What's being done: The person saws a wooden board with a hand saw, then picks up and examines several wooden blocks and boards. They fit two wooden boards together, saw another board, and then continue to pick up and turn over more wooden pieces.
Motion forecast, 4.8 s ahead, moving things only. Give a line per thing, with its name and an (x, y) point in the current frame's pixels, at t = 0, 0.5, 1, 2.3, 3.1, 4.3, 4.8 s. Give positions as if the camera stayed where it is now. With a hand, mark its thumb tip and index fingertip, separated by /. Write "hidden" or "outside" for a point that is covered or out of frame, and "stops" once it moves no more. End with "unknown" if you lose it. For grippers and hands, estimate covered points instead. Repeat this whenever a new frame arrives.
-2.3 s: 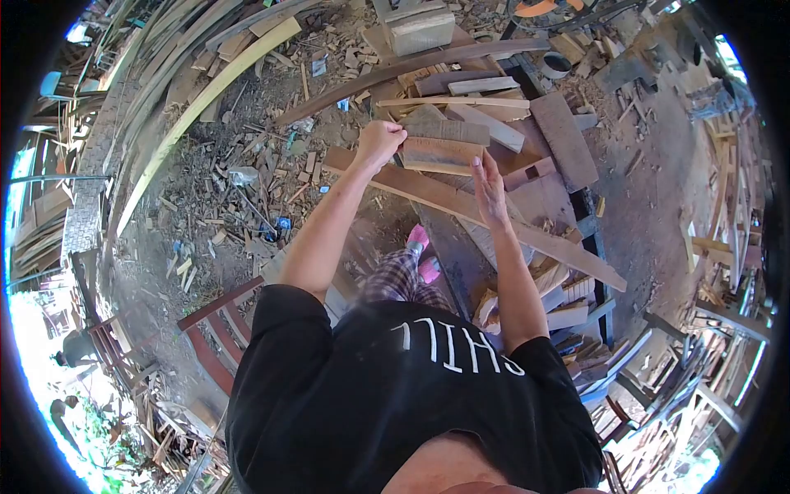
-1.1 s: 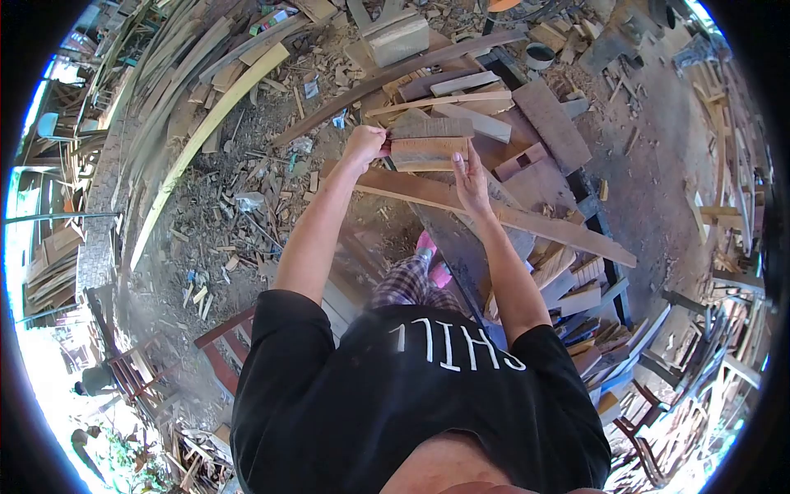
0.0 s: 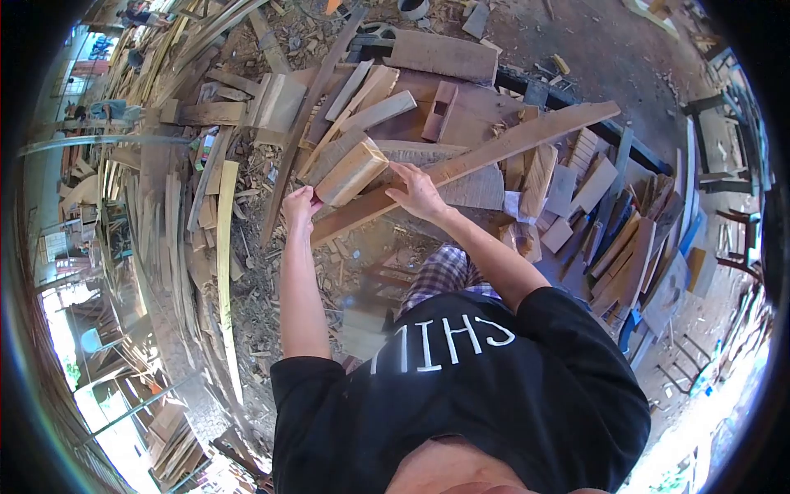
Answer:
left hand: (309, 185)/(312, 184) (300, 192)/(311, 188) (306, 191)/(316, 181) (317, 186)/(317, 181) (325, 186)/(324, 178) (329, 188)/(327, 177) (339, 188)/(332, 178)
right hand: (390, 192)/(392, 164) (382, 151)/(386, 142) (391, 134)/(387, 136) (391, 164)/(384, 144) (400, 170)/(396, 144) (399, 148)/(398, 149) (406, 166)/(403, 144)

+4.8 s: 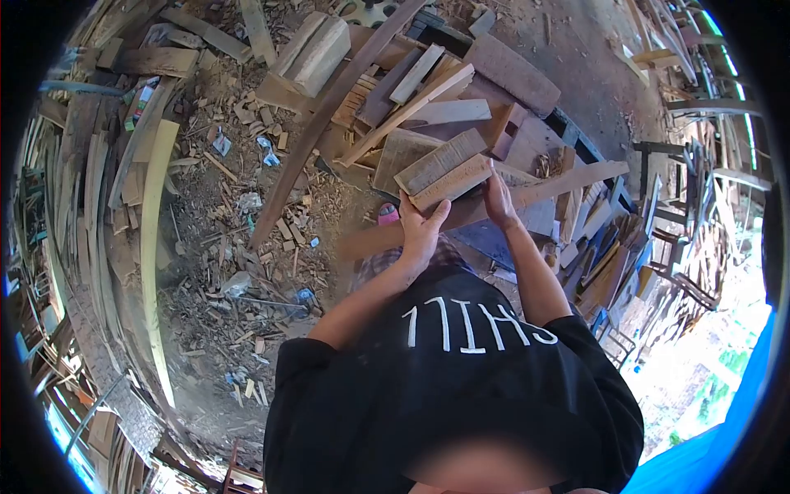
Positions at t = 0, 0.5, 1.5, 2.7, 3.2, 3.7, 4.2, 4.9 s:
thin reddish board with a grey sawn face: (441, 161) (440, 160) (475, 153) (461, 150) (459, 148) (475, 148) (525, 176) (525, 200)
left hand: (446, 201)/(417, 181) (449, 202)/(416, 180) (483, 180)/(457, 135) (473, 168)/(447, 141) (468, 162)/(443, 140) (472, 116)/(471, 132) (507, 142)/(508, 166) (531, 188)/(525, 186)
right hand: (481, 181)/(483, 159) (484, 176)/(479, 161) (518, 195)/(505, 182) (495, 162)/(488, 141) (497, 160)/(487, 143) (521, 137)/(499, 125) (562, 152)/(544, 150) (554, 178)/(547, 177)

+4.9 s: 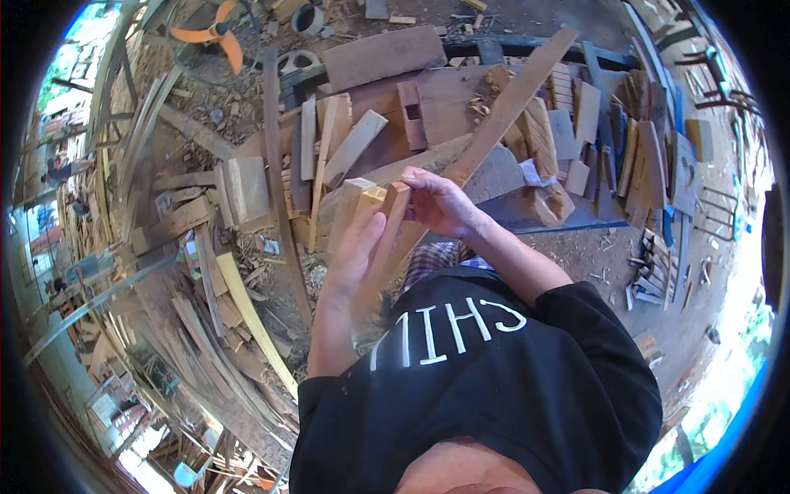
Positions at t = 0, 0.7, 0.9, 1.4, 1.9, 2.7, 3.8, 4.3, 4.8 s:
thin reddish board with a grey sawn face: (388, 228) (420, 215) (437, 219) (452, 219) (438, 243) (434, 221) (436, 229) (453, 226) (463, 204)
left hand: (379, 218)/(393, 205) (418, 227)/(415, 200) (429, 238)/(427, 206) (426, 255)/(426, 227) (413, 281)/(414, 255) (364, 264)/(355, 247) (364, 259)/(364, 243) (327, 264)/(322, 256) (375, 225)/(353, 210)
right hand: (411, 175)/(404, 180) (444, 167)/(436, 181) (464, 167)/(457, 181) (489, 181)/(479, 191) (468, 203)/(461, 208) (401, 177)/(399, 193) (399, 189)/(401, 206) (424, 180)/(411, 194) (457, 164)/(449, 171)

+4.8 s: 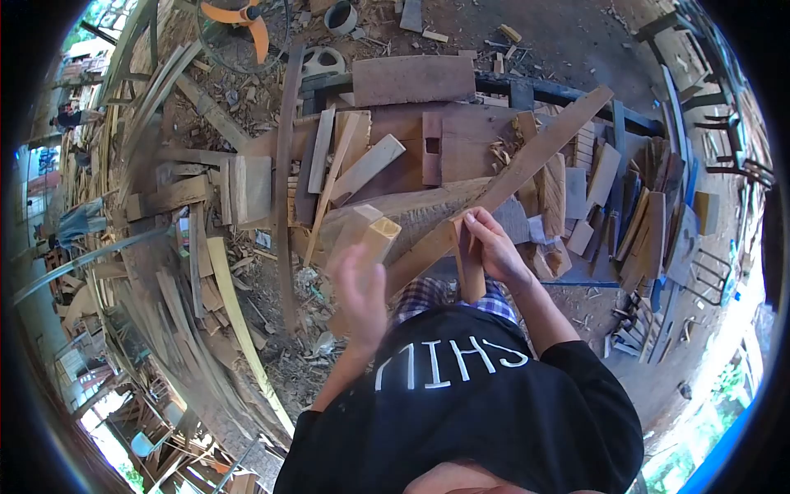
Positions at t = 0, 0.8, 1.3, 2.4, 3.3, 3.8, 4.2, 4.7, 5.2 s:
thin reddish board with a grey sawn face: (468, 257) (437, 279) (451, 269) (607, 283) (562, 286) (394, 340) (339, 321) (331, 303) (332, 305)
thick reddish-brown board: (654, 235) (654, 235) (654, 235) (659, 224) (632, 234) (451, 229) (336, 246) (344, 237) (346, 240)
left hand: (380, 268)/(360, 248) (444, 284)/(439, 261) (451, 263)/(453, 251) (617, 273)/(606, 256) (567, 282)/(557, 269) (391, 326)/(386, 320) (332, 312)/(326, 294) (343, 300)/(336, 291) (344, 301)/(340, 293)
right hand: (470, 216)/(461, 221) (455, 252)/(451, 238) unknown

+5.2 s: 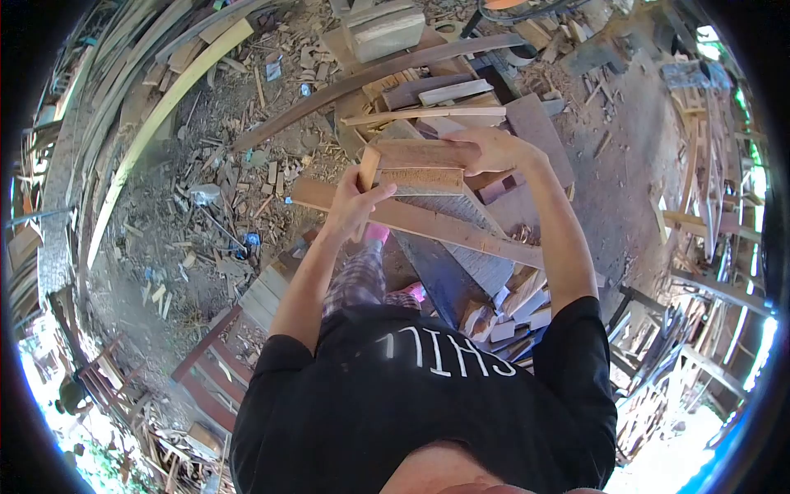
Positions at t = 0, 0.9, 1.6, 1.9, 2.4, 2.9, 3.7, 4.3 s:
thin reddish board with a grey sawn face: (368, 175) (412, 227) (494, 312) (487, 309) (459, 301) (450, 293) (464, 304) (500, 333)
thick reddish-brown board: (426, 154) (520, 333) (550, 379) (555, 384) stops
tan board with diagonal grain: (527, 290) (527, 290) (527, 290) (527, 290) (530, 287) (537, 317) (539, 340) (539, 348)
left hand: (395, 186)/(378, 176) (455, 217)/(439, 196) (516, 316)/(515, 295) (506, 314)/(505, 291) (479, 303)/(478, 279) (468, 293)/(466, 271) (482, 306)/(479, 286) (509, 334)/(515, 319)
right hand: (471, 175)/(446, 136) (504, 361)/(520, 346) (534, 381)/(546, 390) (523, 369)/(530, 370) (520, 302)/(530, 310) (530, 340)/(524, 335) (538, 369)/(530, 349) (528, 375)/(533, 367)

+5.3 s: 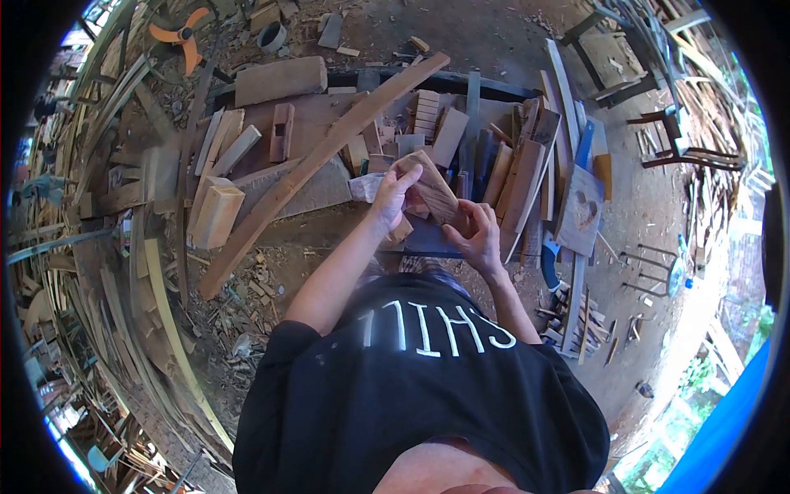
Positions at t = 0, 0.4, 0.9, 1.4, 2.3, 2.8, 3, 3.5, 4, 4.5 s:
tan board with diagonal grain: (431, 189) (396, 215) (491, 169) (493, 176) (480, 178) (480, 178) (480, 178) (480, 178) (480, 178) hidden
small pale wooden board: (357, 153) (357, 153) (357, 153) (357, 153) (354, 157) (392, 158) (393, 160) (385, 183) (217, 205) (188, 212)
crumpled pale sandpaper sheet: (365, 188) (365, 188) (382, 176) (397, 165) (435, 180) (435, 180) (435, 180) (435, 180) (435, 180) hidden
left hand: (415, 166)/(417, 159) (366, 203)/(365, 200) (394, 187)/(377, 147) (391, 179)/(385, 154) (374, 165)/(352, 146) (393, 161)/(389, 155) (387, 158)/(402, 158) (367, 169)/(393, 178) (199, 229)/(203, 221) (186, 232)/(187, 229)
right hand: (448, 227)/(461, 202) (419, 233)/(418, 226) (493, 190)/(498, 190) (496, 210)/(511, 198) (491, 218)/(504, 200) (496, 216)/(508, 201) (500, 211)/(509, 197) (421, 168)/(418, 160) (243, 177)/(247, 167) (197, 184)/(200, 174)

